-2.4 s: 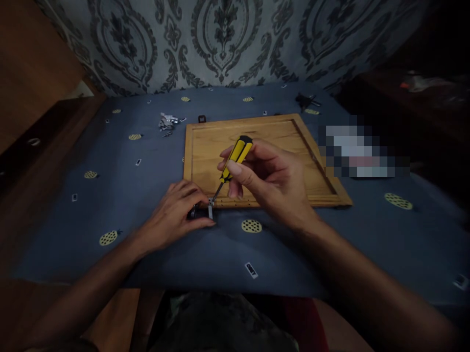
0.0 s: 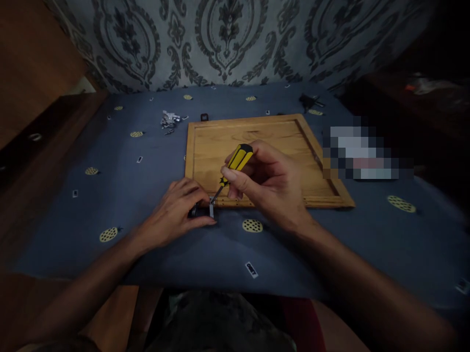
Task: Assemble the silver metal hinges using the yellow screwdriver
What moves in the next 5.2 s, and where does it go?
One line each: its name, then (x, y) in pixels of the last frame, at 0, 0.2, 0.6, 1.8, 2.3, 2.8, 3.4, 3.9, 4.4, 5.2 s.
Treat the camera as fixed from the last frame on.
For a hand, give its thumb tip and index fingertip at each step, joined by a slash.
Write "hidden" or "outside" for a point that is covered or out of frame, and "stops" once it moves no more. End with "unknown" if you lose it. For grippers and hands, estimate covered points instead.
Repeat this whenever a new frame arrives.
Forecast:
yellow and black screwdriver: (234, 167) (231, 169) (224, 169) (222, 173) (238, 163) (232, 167) (231, 169) (236, 169) (246, 164) (231, 173)
right hand: (215, 174)/(236, 173) (212, 178)/(234, 174) (214, 179)/(217, 171) (204, 189)/(218, 179) (219, 167)/(236, 166) (211, 178)/(229, 173) (216, 181)/(209, 168) (212, 183)/(233, 183) (215, 175)/(243, 180) (213, 189)/(226, 189)

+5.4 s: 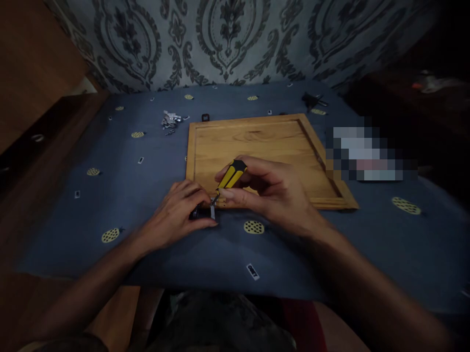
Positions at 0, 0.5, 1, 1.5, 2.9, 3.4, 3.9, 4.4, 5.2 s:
yellow and black screwdriver: (230, 178) (230, 176) (250, 162) (238, 171) (238, 170) (234, 174) (230, 178) (232, 179) (250, 161)
right hand: (214, 195)/(224, 189) (215, 189)/(216, 185) (224, 171)/(244, 174) (213, 180)/(235, 183) (213, 180)/(233, 179) (209, 188)/(231, 186) (210, 194)/(221, 191) (210, 199)/(221, 187) (222, 170)/(243, 170)

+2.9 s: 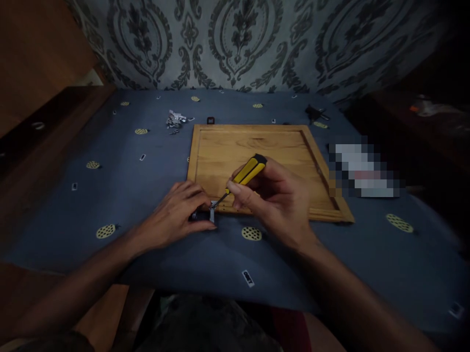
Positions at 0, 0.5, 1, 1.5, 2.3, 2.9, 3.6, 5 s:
yellow and black screwdriver: (244, 175) (239, 178) (236, 183) (238, 183) (257, 167) (241, 177) (238, 182) (232, 190)
right hand: (219, 183)/(238, 184) (214, 191)/(235, 191) (216, 197)/(225, 195) (215, 202)/(226, 191) (229, 173)/(249, 176) (215, 189)/(236, 189) (213, 195)/(233, 190) (220, 197)/(232, 206)

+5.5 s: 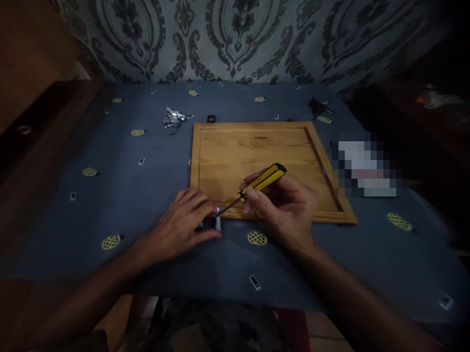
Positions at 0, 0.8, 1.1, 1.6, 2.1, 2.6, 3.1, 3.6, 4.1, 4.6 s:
yellow and black screwdriver: (258, 183) (248, 200) (244, 208) (247, 196) (238, 196) (244, 198) (236, 195) (276, 187) (252, 192) (245, 198)
left hand: (224, 235)/(214, 217) (224, 234)/(217, 216) (222, 234)/(216, 216) (223, 234)/(214, 219) (223, 235)/(215, 219) (221, 234)/(225, 214) (224, 235)/(215, 216) stops
right hand: (239, 190)/(244, 185) (227, 209)/(232, 205) (226, 218)/(221, 206) (223, 205)/(238, 205) (223, 203)/(225, 205) (223, 226)/(244, 215) (217, 208)/(229, 205) (242, 195)/(252, 195) (228, 197)/(241, 202) (221, 209)/(229, 199)

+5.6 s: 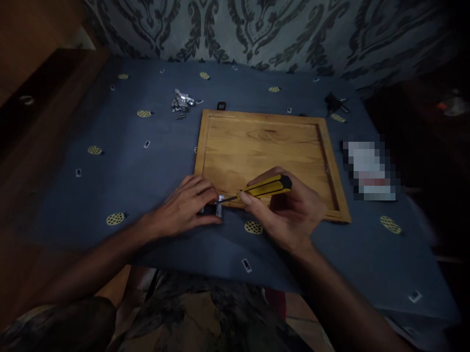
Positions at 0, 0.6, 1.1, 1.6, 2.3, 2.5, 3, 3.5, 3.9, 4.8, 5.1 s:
yellow and black screwdriver: (261, 188) (252, 189) (248, 189) (249, 189) (250, 189) (245, 192) (246, 199) (292, 186) (259, 188) (241, 195) (244, 192)
right hand: (235, 190)/(249, 198) (225, 195)/(241, 195) (229, 197)/(234, 198) unknown

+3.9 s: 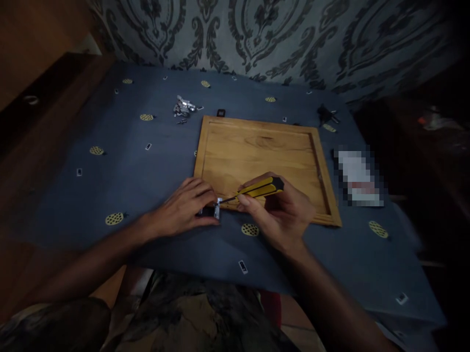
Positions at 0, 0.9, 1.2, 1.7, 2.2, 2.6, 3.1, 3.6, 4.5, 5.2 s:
yellow and black screwdriver: (256, 190) (239, 196) (242, 194) (263, 187) (248, 189) (245, 196) (249, 198) (246, 197) (262, 197) (249, 192)
right hand: (233, 195)/(242, 195) (227, 204)/(225, 202) (225, 202)/(233, 203) (238, 192)/(246, 196) (228, 196)/(240, 199) (226, 201)/(233, 203) (230, 203)/(235, 202) (228, 203)/(232, 202) (231, 199)/(240, 204) (228, 197)/(239, 196)

